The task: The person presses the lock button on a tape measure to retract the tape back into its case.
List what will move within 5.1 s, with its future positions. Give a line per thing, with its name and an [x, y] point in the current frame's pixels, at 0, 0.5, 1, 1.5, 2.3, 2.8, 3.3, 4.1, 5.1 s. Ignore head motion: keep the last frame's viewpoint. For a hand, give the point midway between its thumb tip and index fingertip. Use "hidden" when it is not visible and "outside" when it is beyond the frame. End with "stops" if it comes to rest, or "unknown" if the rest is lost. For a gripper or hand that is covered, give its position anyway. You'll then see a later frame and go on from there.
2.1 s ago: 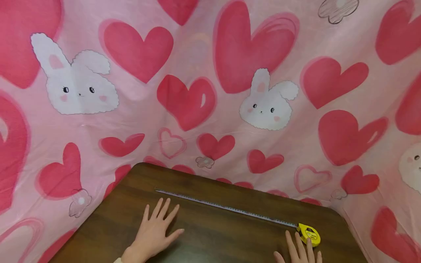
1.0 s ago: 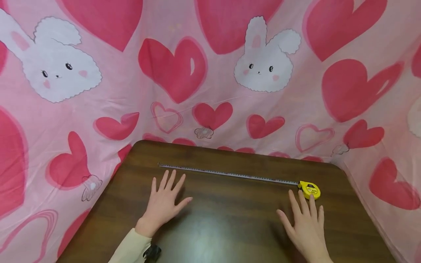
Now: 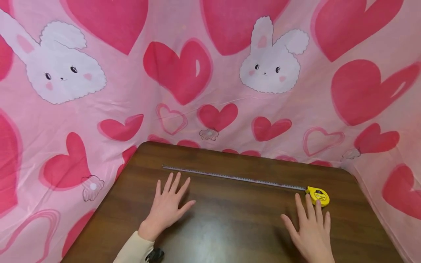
right hand: [292, 207] [293, 209] [291, 208] [290, 212] [306, 209] [314, 203] [311, 200] stops

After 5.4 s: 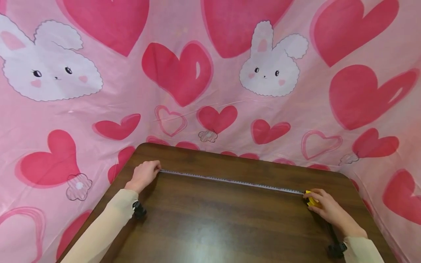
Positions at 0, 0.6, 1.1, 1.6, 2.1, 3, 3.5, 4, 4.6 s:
yellow tape measure: [312, 199] [319, 204] [322, 209] [322, 209] [317, 207] [313, 207] [312, 207] [313, 210] [309, 209]
left hand: [158, 172] [158, 172] [159, 172] [163, 173] [163, 171] [167, 172] [167, 172] [167, 175] [170, 175]
right hand: [309, 206] [315, 211] [317, 217] [318, 209] [315, 209] [312, 209] [311, 209] [312, 211] [308, 211]

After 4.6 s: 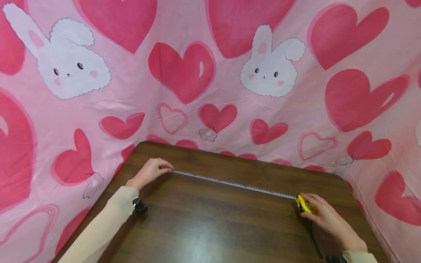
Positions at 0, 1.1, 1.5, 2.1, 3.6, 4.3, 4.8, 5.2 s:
yellow tape measure: [304, 205] [300, 204] [299, 203] [297, 200] [295, 202] [293, 201] [290, 200] [289, 201]
left hand: [171, 171] [175, 171] [176, 171] [178, 171] [180, 174] [182, 175] [185, 176] [186, 176]
right hand: [303, 207] [299, 205] [298, 205] [296, 202] [293, 204] [291, 202] stops

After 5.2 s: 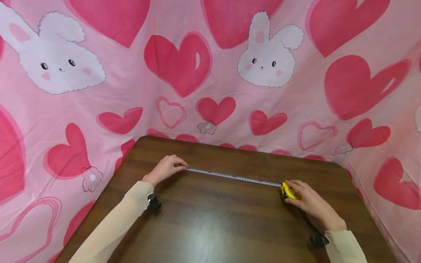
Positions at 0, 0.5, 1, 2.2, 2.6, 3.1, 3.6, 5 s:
yellow tape measure: [288, 192] [286, 191] [285, 191] [280, 190] [278, 189] [277, 189] [276, 189] [273, 188]
left hand: [186, 169] [187, 169] [187, 169] [190, 170] [192, 170] [193, 170] [195, 171] [199, 171]
right hand: [287, 194] [285, 193] [283, 193] [277, 191] [276, 191] [275, 191] [274, 190] [270, 190]

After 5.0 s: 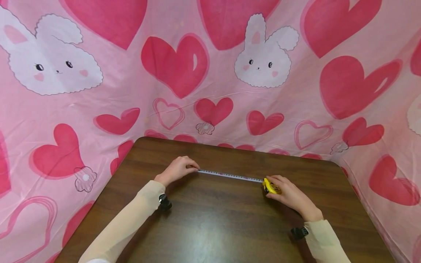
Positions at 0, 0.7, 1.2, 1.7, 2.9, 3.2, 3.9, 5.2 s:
yellow tape measure: [270, 187] [266, 186] [264, 186] [262, 185] [259, 186] [257, 185] [253, 185] [247, 184]
left hand: [198, 172] [199, 172] [201, 173] [202, 173] [206, 174] [206, 175] [209, 176] [213, 176]

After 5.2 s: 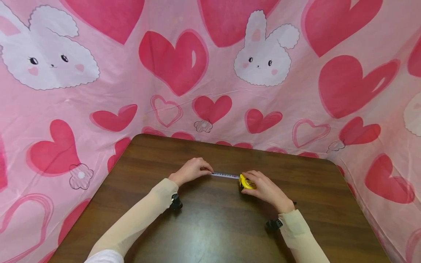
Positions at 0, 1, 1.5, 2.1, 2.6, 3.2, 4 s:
yellow tape measure: [245, 183] [242, 184] [240, 183] [238, 183] stops
left hand: [212, 175] [218, 177] [220, 177] [224, 178] [226, 179] [228, 180] [231, 179]
right hand: [242, 185] [238, 186] [236, 186] [234, 186] stops

